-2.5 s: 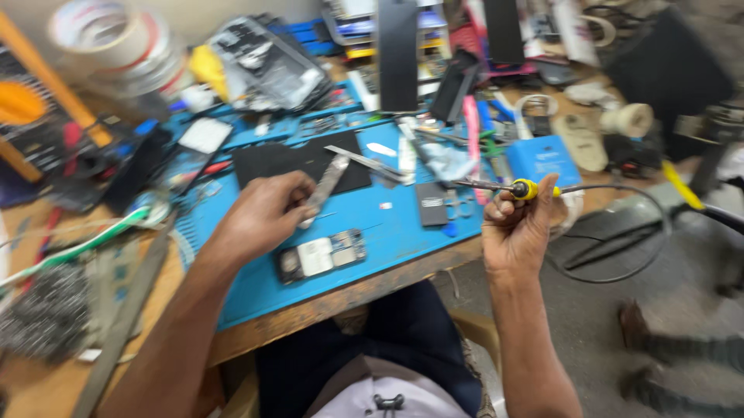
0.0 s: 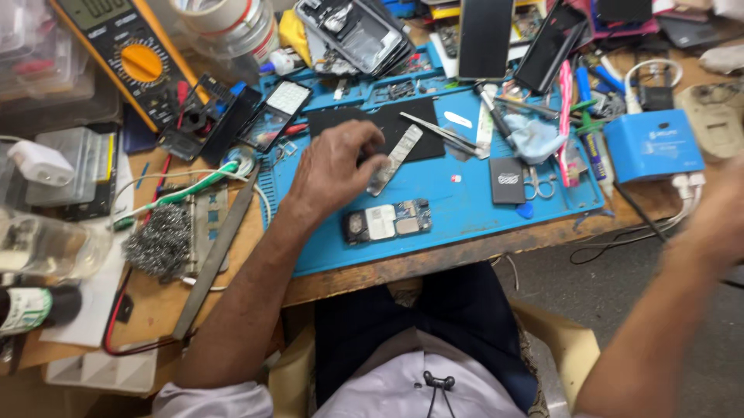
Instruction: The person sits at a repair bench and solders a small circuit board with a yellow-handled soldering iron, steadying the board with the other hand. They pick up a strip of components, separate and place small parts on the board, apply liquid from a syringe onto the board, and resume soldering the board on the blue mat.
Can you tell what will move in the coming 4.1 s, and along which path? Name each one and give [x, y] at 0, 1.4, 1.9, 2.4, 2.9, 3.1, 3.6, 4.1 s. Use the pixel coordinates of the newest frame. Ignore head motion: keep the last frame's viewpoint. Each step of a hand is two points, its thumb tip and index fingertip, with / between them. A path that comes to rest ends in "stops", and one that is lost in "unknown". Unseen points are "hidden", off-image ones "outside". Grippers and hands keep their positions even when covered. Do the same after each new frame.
silver component strip: [395, 159] [360, 132] stops
masking tape roll with red stripe: [215, 14] [215, 14] outside outside [151, 169] stops
round clear plastic tub: [238, 49] [238, 49] [238, 49] [238, 49] [238, 49] [238, 49] [247, 29] [259, 112]
round clear plastic lid: [232, 33] [232, 33] [232, 33] [232, 33] [232, 33] [232, 33] [243, 8] [259, 94]
left hand: [386, 162]/[376, 146] [142, 64]/[125, 42] [230, 33]/outside [188, 53]/[169, 1] [164, 161]/[148, 117] [159, 46]/[144, 11] [270, 54]/outside [306, 162]/[261, 46]
right hand: [691, 151]/[710, 140] [471, 174]/[470, 158] [469, 177]/[466, 154] [480, 174]/[477, 165] [467, 179]/[465, 158] [466, 172]/[465, 155] [471, 172]/[467, 149] [472, 175]/[469, 157]

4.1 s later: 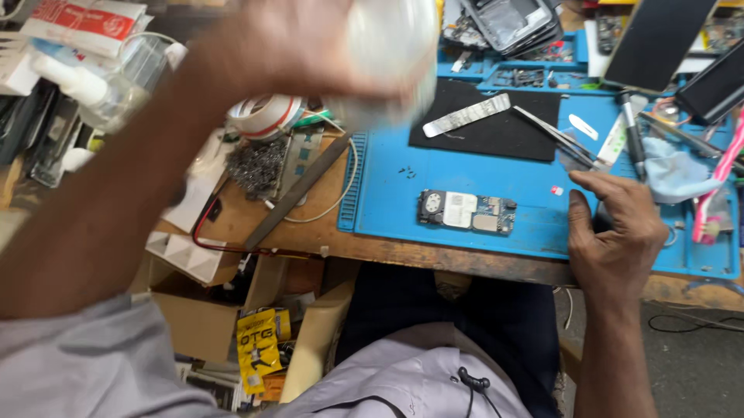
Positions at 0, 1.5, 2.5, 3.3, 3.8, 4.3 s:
round clear plastic tub: [381, 67] [342, 161] [350, 162] [336, 162] [349, 165] [351, 162]
round clear plastic lid: [387, 49] [339, 155] [348, 133] [336, 153] [345, 158] [348, 156]
left hand: [405, 131]/outside [345, 214]/[358, 210] [364, 169]/[353, 157] [346, 227]/[354, 206] [339, 219]/[354, 160] [347, 217]/[351, 155]
right hand: [575, 195]/[580, 174] [393, 200]/[384, 138] [370, 207]/[424, 101] [521, 146]/[531, 100] [366, 231]/[373, 218] [371, 218]/[373, 229]

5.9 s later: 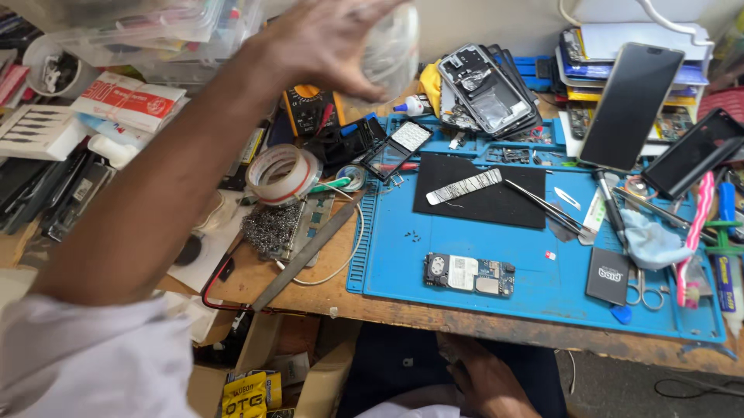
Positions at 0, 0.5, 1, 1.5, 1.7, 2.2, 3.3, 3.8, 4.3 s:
round clear plastic tub: [381, 60] [380, 67] [380, 73] [379, 78] [378, 83] [374, 78] stops
round clear plastic lid: [388, 42] [386, 50] [384, 58] [382, 64] [378, 69] [373, 64] stops
black phone front cover with white keypad: [396, 150] [396, 150] [396, 150] [396, 150] [396, 150] [396, 150] [396, 150] [406, 142] [360, 133]
right hand: [455, 372]/[443, 328] [488, 386]/[486, 350] [485, 382]/[484, 348] [482, 399]/[472, 352] [488, 401]/[477, 353] [488, 404]/[481, 364] [494, 406]/[492, 370] [511, 398]/[507, 365] [565, 309]/[564, 277]

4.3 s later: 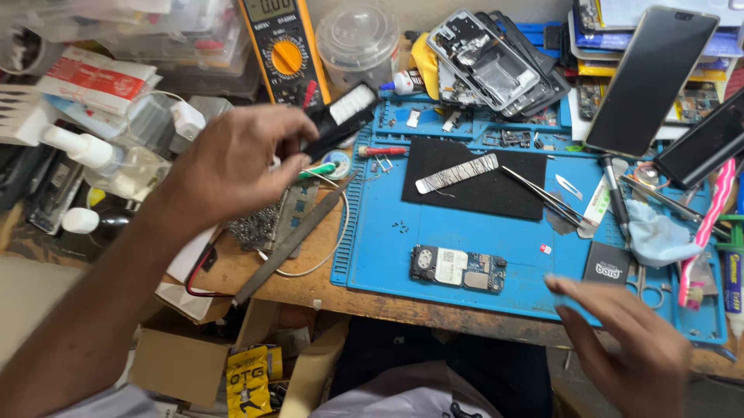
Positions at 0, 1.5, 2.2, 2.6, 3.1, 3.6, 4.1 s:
round clear plastic tub: [359, 49] [359, 49] [359, 49] [368, 41] [353, 274] [341, 289] [339, 275]
round clear plastic lid: [358, 31] [358, 31] [358, 31] [372, 18] [350, 272] [306, 273] [217, 225]
black phone front cover with white keypad: [337, 118] [406, 168] [441, 155] stops
left hand: [304, 160]/[308, 140] [361, 192]/[371, 185] [340, 69]/[331, 6] [385, 57]/outside [374, 316]/[376, 212] [323, 286]/[335, 201] [298, 264]/[303, 252]
right hand: [556, 305]/[556, 273] [492, 224]/[482, 205] [539, 263]/[542, 247] [539, 266]/[542, 249] [337, 330]/[418, 253] [340, 319]/[414, 240] [354, 329]/[405, 252]

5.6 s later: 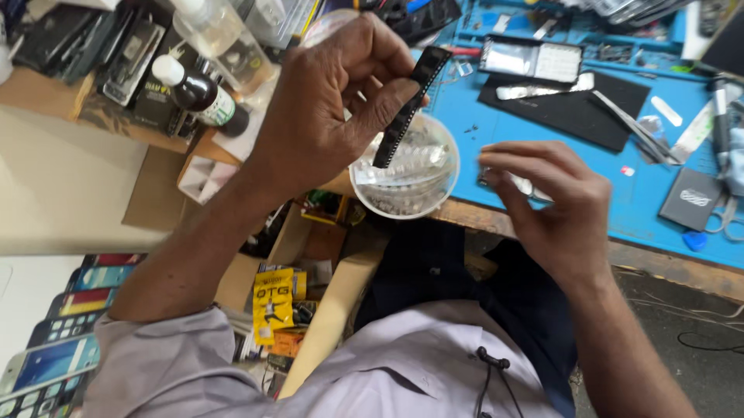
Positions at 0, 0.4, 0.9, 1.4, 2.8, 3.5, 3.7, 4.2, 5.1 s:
round clear plastic tub: [405, 166] [405, 166] [405, 166] [405, 166] [405, 166] [404, 164] [402, 164] [388, 151] [414, 159]
round clear plastic lid: [325, 49] [325, 49] [325, 49] [325, 49] [325, 49] [403, 158] [401, 159] [386, 142] [414, 150]
long black component strip: [410, 107] [374, 121] [358, 127] [347, 124] [422, 161] hidden hidden hidden hidden
short black component strip: hidden hidden hidden hidden [442, 187] [564, 183] [526, 198] [418, 187] [504, 231]
left hand: [407, 86]/[393, 83] [373, 104]/[364, 92] [356, 114]/[349, 94] [337, 106]/[330, 92] [376, 186]/[376, 124] [365, 199]/[372, 133] [343, 183]/[357, 107] [318, 189]/[325, 111] [420, 208]/[441, 110]
right hand: [486, 174]/[479, 156] [420, 166]/[408, 165] [409, 185]/[390, 185] [396, 177]/[398, 178] [464, 193]/[468, 178] [569, 179]/[571, 178] [537, 194]/[535, 193] [417, 212]/[427, 203] [518, 241]/[521, 241]

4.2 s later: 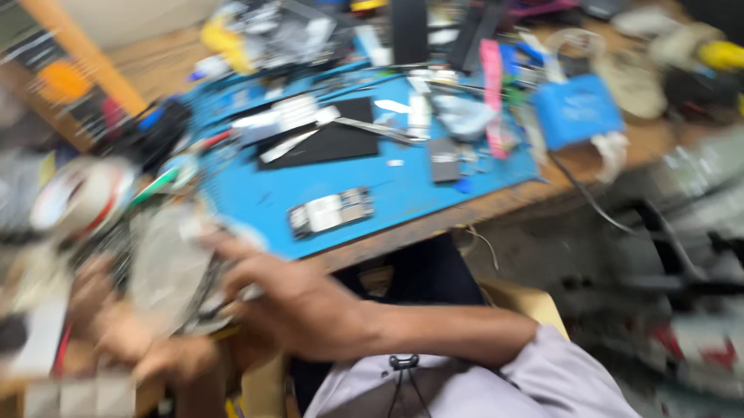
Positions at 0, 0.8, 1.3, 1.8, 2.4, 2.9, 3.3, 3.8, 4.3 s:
round clear plastic tub: [180, 273] [219, 259] [151, 11] [145, 25] [137, 44] stops
round clear plastic lid: [172, 267] [213, 253] outside outside [126, 26] stops
short black component strip: [223, 290] [341, 264] [382, 270] [420, 179] [298, 70] [305, 108] [304, 110] [309, 119] [311, 142]
left hand: [110, 367]/[87, 277] [261, 290]/[213, 206] [183, 29]/outside [233, 22]/outside [281, 87]/[279, 68] [280, 91]/[294, 80] [302, 108]/[307, 105] [302, 114]/[307, 104] [310, 120]/[311, 103]
right hand: [239, 311]/[240, 298] [355, 265]/[357, 264] [407, 271]/[409, 272] [436, 177]/[430, 172] [318, 87]/[311, 63] [318, 114]/[309, 96] [313, 125]/[301, 81] [318, 123]/[311, 97] [313, 114]/[300, 89]

